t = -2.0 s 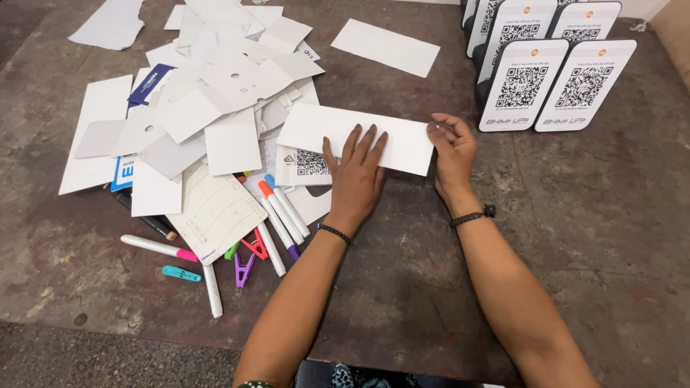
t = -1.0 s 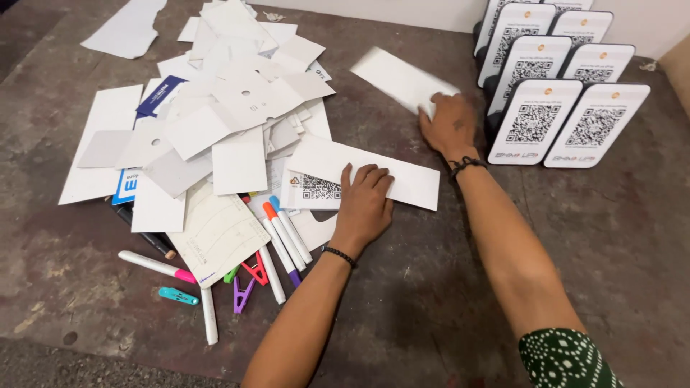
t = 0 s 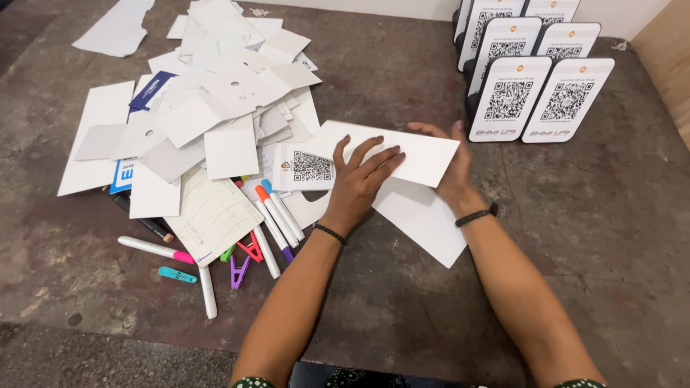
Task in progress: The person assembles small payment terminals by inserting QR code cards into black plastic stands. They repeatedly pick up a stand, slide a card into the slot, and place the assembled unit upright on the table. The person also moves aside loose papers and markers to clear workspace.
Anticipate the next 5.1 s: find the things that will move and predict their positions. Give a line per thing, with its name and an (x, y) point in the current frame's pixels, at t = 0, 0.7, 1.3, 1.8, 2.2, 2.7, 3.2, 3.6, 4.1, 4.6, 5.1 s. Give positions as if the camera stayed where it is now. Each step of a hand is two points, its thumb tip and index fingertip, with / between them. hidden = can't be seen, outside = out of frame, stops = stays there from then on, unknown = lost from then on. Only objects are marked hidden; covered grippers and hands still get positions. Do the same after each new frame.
long white paper strip: (383, 151) (403, 110) (393, 119) (389, 121) (387, 119) (386, 116) (389, 87) (396, 75) (398, 63) (398, 66) (385, 74)
left hand: (386, 166)/(402, 152) (368, 169)/(363, 140) (376, 173)/(370, 140) (381, 176)/(372, 154) (382, 177)/(373, 154) (382, 177)/(373, 154) (374, 146)/(368, 142) (389, 123)/(377, 111) (394, 110)/(385, 89) (394, 108)/(381, 84) (394, 105)/(377, 91)
right hand: (459, 123)/(415, 126) (450, 132)/(464, 112) (448, 128)/(464, 116) (411, 157)/(415, 147) (402, 159)/(414, 135) (407, 158)/(417, 142) (398, 132)/(419, 105) (397, 124)/(422, 100) (402, 126)/(428, 88) (409, 120)/(433, 91) (415, 115)/(425, 97)

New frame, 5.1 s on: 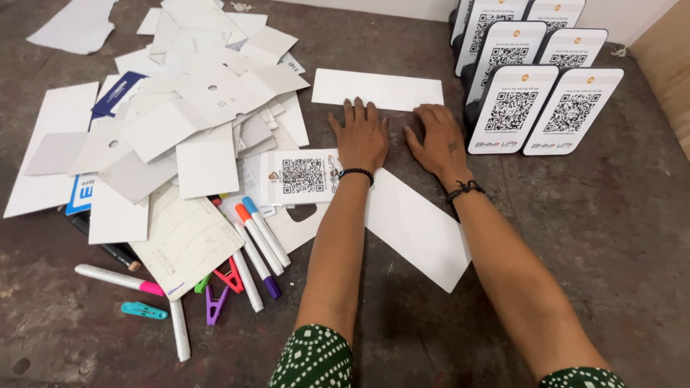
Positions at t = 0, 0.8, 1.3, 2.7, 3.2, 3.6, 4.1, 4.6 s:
long white paper strip: (377, 91) (389, 89) (397, 88) stops
T-shaped white cardboard cutout with hole: hidden hidden hidden (238, 131) (300, 140) (372, 154) (418, 134) (449, 239)
T-shaped white cardboard cutout with pen marks: (218, 100) (218, 100) (218, 100) (263, 100) (292, 107) stops
left hand: (386, 120)/(369, 105) (389, 121)/(367, 103) (375, 123)/(375, 99) (200, 148)/(183, 129) (219, 149)/(210, 134) (289, 142)/(284, 133) (344, 151)/(343, 143) (379, 181)/(381, 172)
right hand: (408, 131)/(419, 112) (404, 128)/(430, 105) (393, 142)/(398, 132) (396, 148)/(395, 146) (391, 152)/(395, 144) (404, 157)/(409, 147) (410, 241)/(411, 211) (487, 203)/(499, 175)

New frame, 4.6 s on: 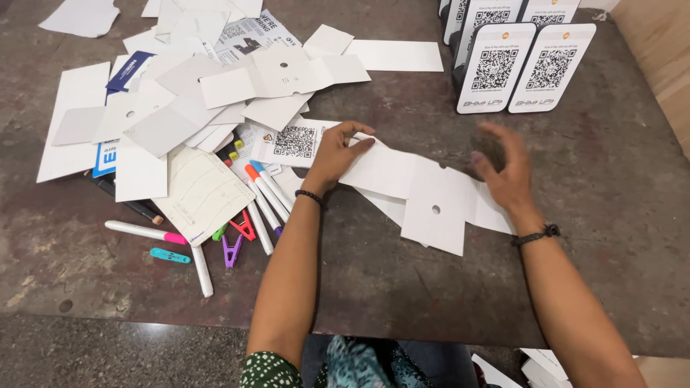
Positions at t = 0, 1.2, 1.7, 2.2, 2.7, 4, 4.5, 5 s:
T-shaped white cardboard cutout with hole: (440, 192) (492, 146) (528, 134) (532, 124) stops
T-shaped white cardboard cutout with pen marks: (286, 77) (286, 77) (286, 77) (286, 77) (286, 77) (283, 80) (356, 100) (391, 138)
left hand: (373, 142)/(374, 134) (421, 168)/(408, 127) (466, 167)/(460, 140) (468, 164)/(456, 134) (464, 154)/(461, 133) (333, 111)/(331, 106) (376, 131)/(379, 118) (408, 174)/(411, 167)
right hand: (473, 155)/(484, 128) (460, 184)/(467, 145) (504, 159)/(503, 131) (492, 150)/(503, 128) (502, 137)/(514, 116) (396, 212)/(400, 174) (429, 168)/(429, 146) (469, 151)/(468, 115)

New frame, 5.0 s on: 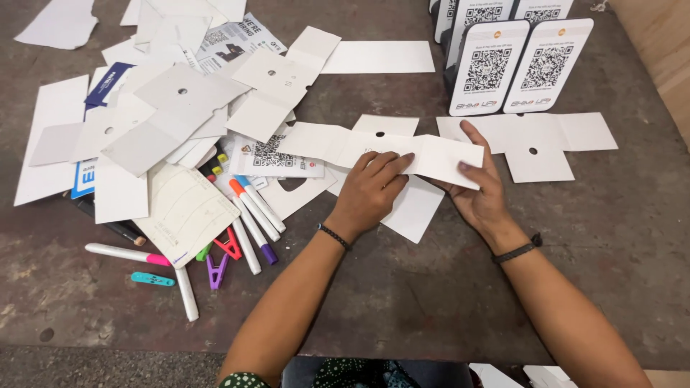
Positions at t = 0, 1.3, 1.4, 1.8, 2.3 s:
T-shaped white cardboard cutout with pen marks: (379, 149) (414, 140) (408, 139) (404, 140) (383, 139)
left hand: (399, 186)/(402, 178) (343, 141)/(307, 112) (340, 138)/(322, 121) (333, 135)/(331, 124) (299, 134)/(296, 127)
right hand: (463, 160)/(462, 120) (480, 143)/(500, 131) (475, 144)/(494, 136) (492, 143)/(485, 144) (484, 160)/(500, 144)

